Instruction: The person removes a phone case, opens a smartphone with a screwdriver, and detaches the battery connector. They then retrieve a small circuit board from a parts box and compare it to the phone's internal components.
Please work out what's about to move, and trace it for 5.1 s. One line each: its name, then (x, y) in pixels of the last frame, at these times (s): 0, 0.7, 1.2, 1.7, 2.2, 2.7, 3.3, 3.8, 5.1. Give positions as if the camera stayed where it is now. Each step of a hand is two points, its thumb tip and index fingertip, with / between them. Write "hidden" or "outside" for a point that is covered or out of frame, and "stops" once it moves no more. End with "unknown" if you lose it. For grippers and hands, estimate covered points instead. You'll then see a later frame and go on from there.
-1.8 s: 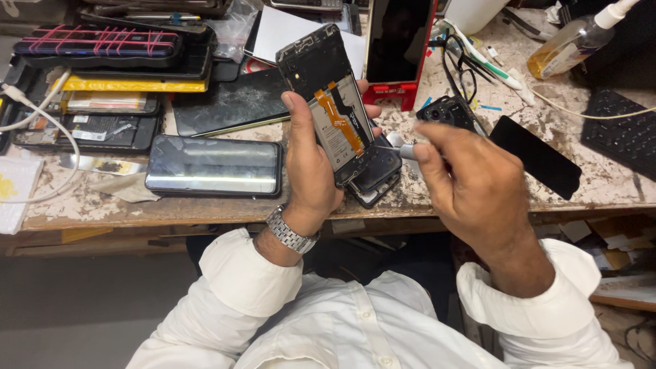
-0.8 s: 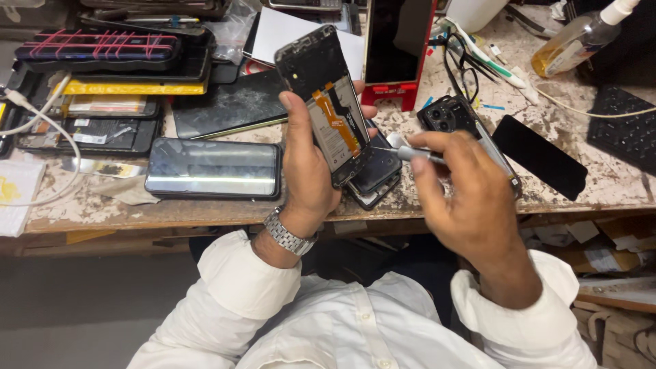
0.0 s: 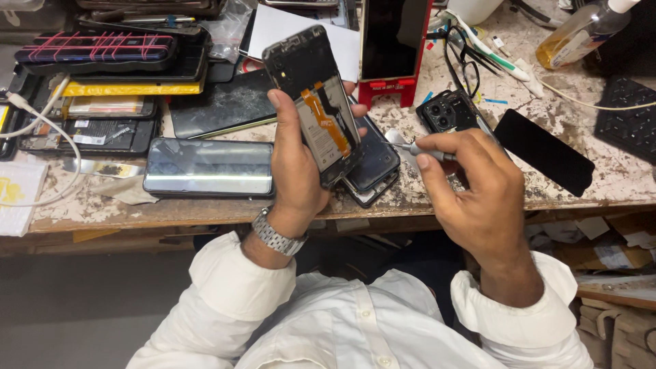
opened smartphone with orange and black flex cables: (317, 108) (335, 121) (316, 122) (336, 159) (359, 238) (361, 232) (354, 234) (354, 235) (334, 220)
silver precision screwdriver: (425, 151) (430, 139) (415, 150) (419, 133) stops
small black phone speaker cover: (342, 170) (351, 177) (345, 182) (393, 191) (379, 195) (381, 205) (371, 230) (398, 206) (406, 148)
small blue circuit board: hidden hidden hidden hidden hidden hidden (373, 204) (367, 191) (347, 173)
left hand: (271, 97)/(336, 77) (289, 89)/(358, 89) (254, 107)/(339, 88) (299, 168)/(328, 130) (364, 237)/(383, 218) (368, 240)/(383, 227) (362, 242)/(378, 223) (361, 234)/(380, 217) (338, 217)/(358, 194)
right hand: (421, 156)/(425, 143) (426, 144)/(441, 139) (410, 151)/(420, 148) (395, 194)/(409, 156) (383, 212)/(395, 184) (379, 218)/(393, 192) (380, 234)/(389, 227) (393, 216)/(400, 211) (363, 187)/(366, 177)

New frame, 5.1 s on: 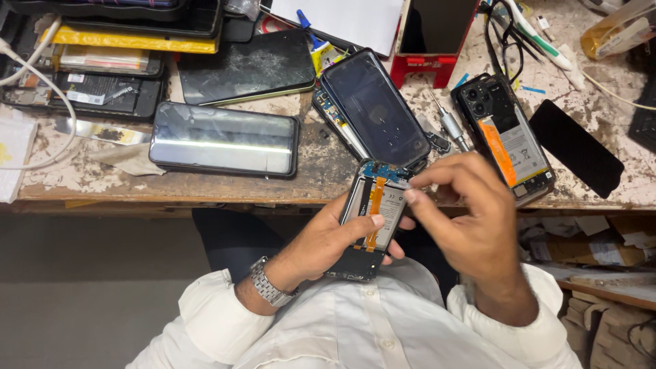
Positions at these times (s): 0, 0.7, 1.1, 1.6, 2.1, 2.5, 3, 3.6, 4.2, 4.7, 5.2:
opened smartphone with orange and black flex cables: (370, 220) (376, 226) (379, 228) (377, 229) (384, 228) (377, 229) (375, 231) (377, 230) (376, 231) (379, 239) (379, 245)
small blue circuit board: (387, 173) (396, 179) (401, 186) (397, 188) (400, 190) (402, 191) (405, 191) (407, 196) (406, 194) (415, 212) (413, 221)
left hand: (377, 219)/(396, 194) (384, 210)/(405, 203) (378, 215)/(407, 206) (365, 204)/(409, 225) (384, 221)/(414, 209) (360, 207)/(408, 220) (353, 200)/(418, 214) (370, 221)/(411, 219) (361, 212)/(413, 219) (371, 226)/(413, 232) (377, 237)/(411, 225)
right hand: (410, 193)/(415, 183) (408, 199)/(413, 188) (408, 205)/(413, 196) (409, 205)/(416, 195) (408, 206)/(416, 197) (415, 208)/(427, 194) (430, 205)/(433, 184) (421, 217)/(428, 206) (423, 207)/(428, 187) (417, 230)/(431, 205) (412, 236)/(428, 214)

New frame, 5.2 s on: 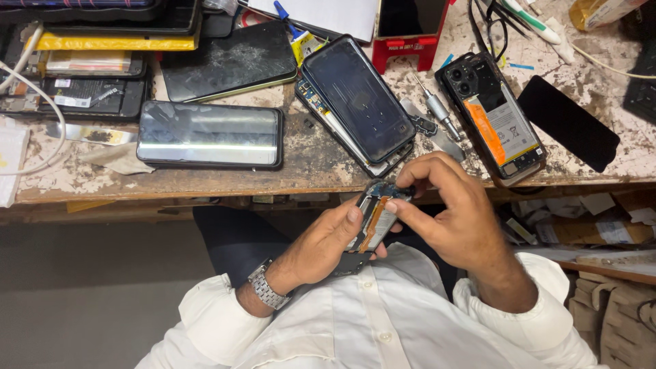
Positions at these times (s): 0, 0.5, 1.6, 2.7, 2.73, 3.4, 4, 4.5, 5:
opened smartphone with orange and black flex cables: (372, 227) (372, 229) (338, 86) (348, 91) (350, 77) stops
small blue circuit board: (391, 192) (388, 195) (489, 144) (483, 169) (481, 168) (401, 151) (403, 144) (401, 139) (401, 139)
left hand: (354, 207)/(392, 198) (357, 210)/(392, 204) (371, 95)/(324, 32) (392, 84)/(364, 27) (399, 95)/(377, 50) (392, 170)/(385, 135) (395, 161)/(389, 129) (392, 155)/(388, 124) (391, 153)/(388, 124)
right hand: (390, 206)/(404, 183) (390, 209)/(403, 189) (481, 165)/(499, 147) (488, 171)/(509, 175) (484, 170)/(506, 175) (422, 158)/(456, 137) (423, 153)/(454, 131) (421, 147)/(447, 129) (419, 148)/(444, 130)

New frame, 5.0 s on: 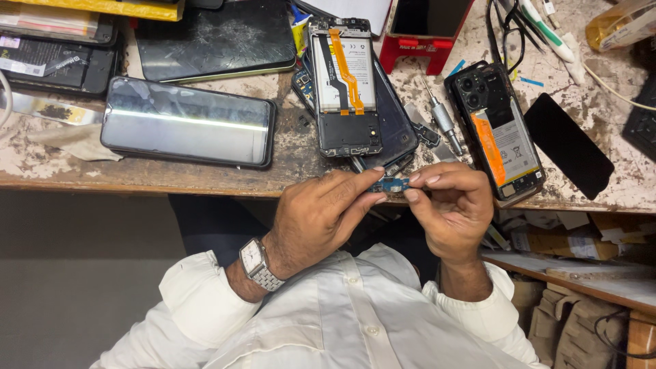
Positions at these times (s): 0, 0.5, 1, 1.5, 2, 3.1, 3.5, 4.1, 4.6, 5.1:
small blue circuit board: (391, 184) (392, 184) (395, 183) (400, 187) (399, 185) (374, 202) (368, 207) hidden hidden (446, 193)
left hand: (379, 202)/(379, 172) (380, 202)/(378, 169) (385, 205)/(381, 166) (382, 196)/(380, 180) (379, 198)/(384, 172) (351, 212)/(357, 198) (349, 220)/(352, 205) (373, 229)/(370, 205) (383, 220)/(379, 200) (394, 211)/(396, 199)
right hand: (409, 192)/(436, 180) (413, 192)/(439, 181) (417, 190)/(443, 178) (418, 188)/(440, 180) (425, 181)/(441, 174) (392, 214)/(395, 199) (387, 216)/(390, 206) (495, 229)/(504, 225) (507, 193)/(514, 189) (461, 206)/(468, 202)

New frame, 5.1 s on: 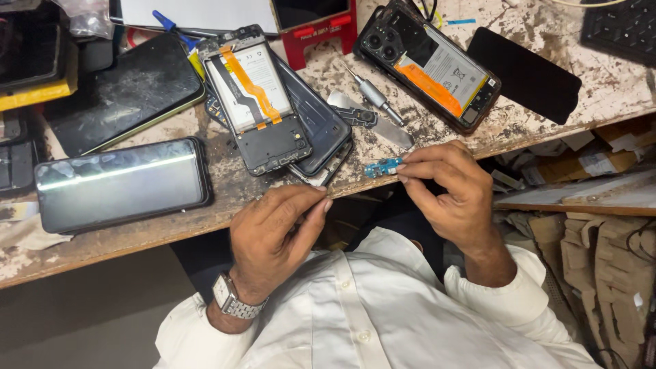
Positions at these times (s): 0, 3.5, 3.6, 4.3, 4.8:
small blue circuit board: (384, 167) (369, 185) stops
clear plastic compartment parts box: hidden outside outside (607, 323) (517, 265)
left hand: (326, 204)/(319, 193) (302, 237)/(296, 214) (303, 259)/(294, 239) (290, 282)/(277, 252) outside/(349, 226)
right hand: (402, 175)/(404, 171) outside outside outside outside/(582, 290)

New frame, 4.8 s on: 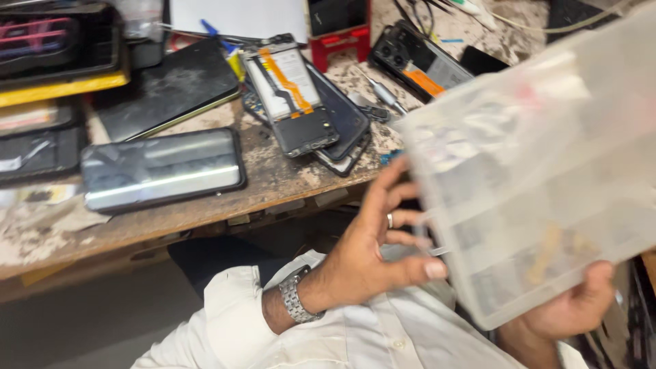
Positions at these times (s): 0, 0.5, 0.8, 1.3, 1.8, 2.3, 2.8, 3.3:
clear plastic compartment parts box: (538, 169) (291, 133) (158, 179) (162, 116) (138, 106) (94, 103) (122, 102) (69, 104)
left hand: (436, 268)/(402, 160) (154, 275)/(114, 198) (24, 314)/(7, 234) outside outside outside outside outside
right hand: (595, 273)/(583, 202) (412, 250)/(410, 198) (325, 287)/(318, 248) (327, 161)/(330, 146) (312, 111)/(306, 88) outside outside (208, 83)/(211, 38)

